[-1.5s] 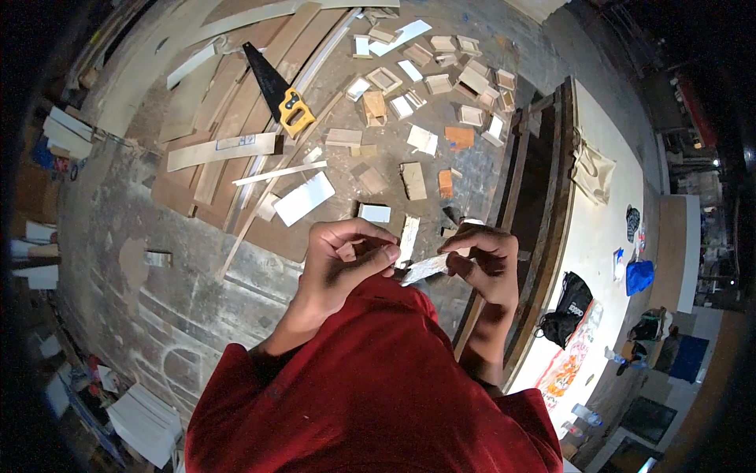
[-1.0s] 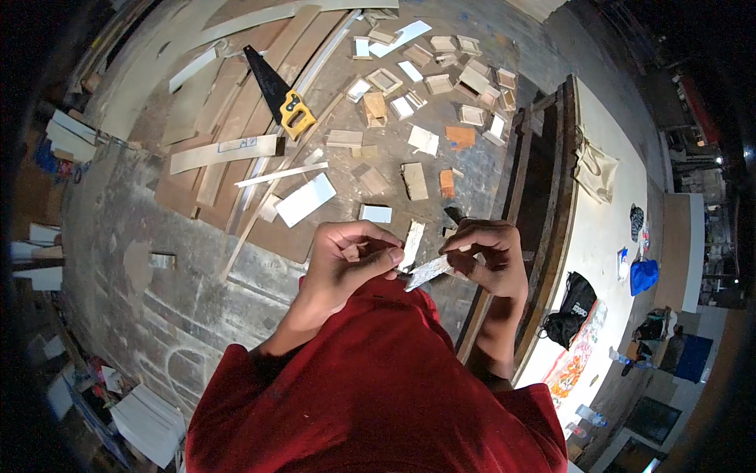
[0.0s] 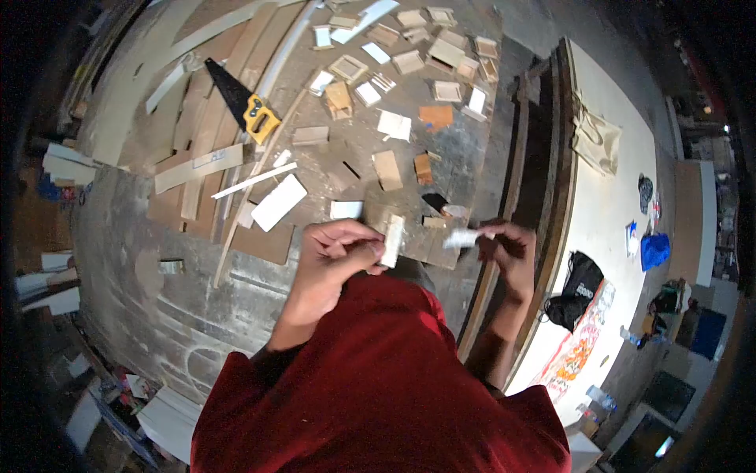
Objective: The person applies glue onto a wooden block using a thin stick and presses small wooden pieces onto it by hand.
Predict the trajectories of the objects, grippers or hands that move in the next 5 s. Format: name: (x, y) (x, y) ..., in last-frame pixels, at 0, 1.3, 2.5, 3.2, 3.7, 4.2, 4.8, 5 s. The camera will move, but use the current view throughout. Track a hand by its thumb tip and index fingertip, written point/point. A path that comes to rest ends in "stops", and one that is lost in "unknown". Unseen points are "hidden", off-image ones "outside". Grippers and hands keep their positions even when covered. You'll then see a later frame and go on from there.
small flat wooden piece: (392, 240) (353, 264) (368, 285) (389, 263) (390, 253) (388, 246) (377, 201) (373, 197)
thin pale glue stick: (463, 239) (440, 208) (445, 209) (445, 209) (445, 209) (445, 209) (445, 209) hidden
left hand: (379, 246)/(381, 241) (342, 267)/(345, 262) (356, 284)/(361, 281) (331, 236)/(326, 217) (340, 227)/(325, 183) (337, 217)/(324, 180) (323, 221)/(275, 162) (319, 224)/(263, 156)
right hand: (483, 241)/(480, 233) (434, 209)/(428, 211) (387, 279)/(384, 276) (405, 261)/(403, 259) (407, 253)/(402, 248) (406, 248)/(402, 242) (394, 219)/(393, 214) (391, 224)/(388, 212)

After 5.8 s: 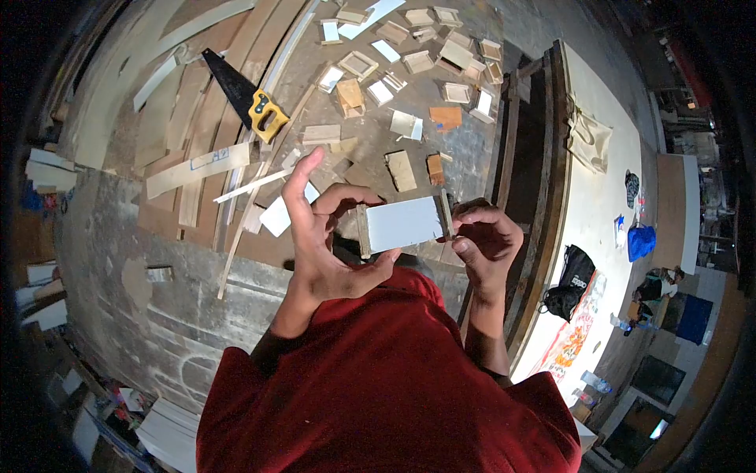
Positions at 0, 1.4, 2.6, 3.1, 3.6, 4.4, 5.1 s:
small flat wooden piece: (445, 214) (456, 245) (451, 265) (466, 267) (472, 263) (472, 257) (464, 253)
white-faced wooden block: (402, 223) (412, 255) (410, 276) (426, 278) (435, 272) (443, 258) (426, 250)
left hand: (394, 248)/(315, 151) (402, 280)/(328, 170) (401, 302)/(321, 204) (417, 305)/(344, 202) (430, 302)/(356, 193) (436, 290)/(357, 185) (421, 281)/(347, 187)
right hand: (451, 241)/(462, 215) (452, 285)/(449, 211) (448, 304)/(445, 235) (464, 299)/(456, 238) (468, 300)/(465, 236) (466, 294)/(463, 227) (463, 272)/(459, 227)

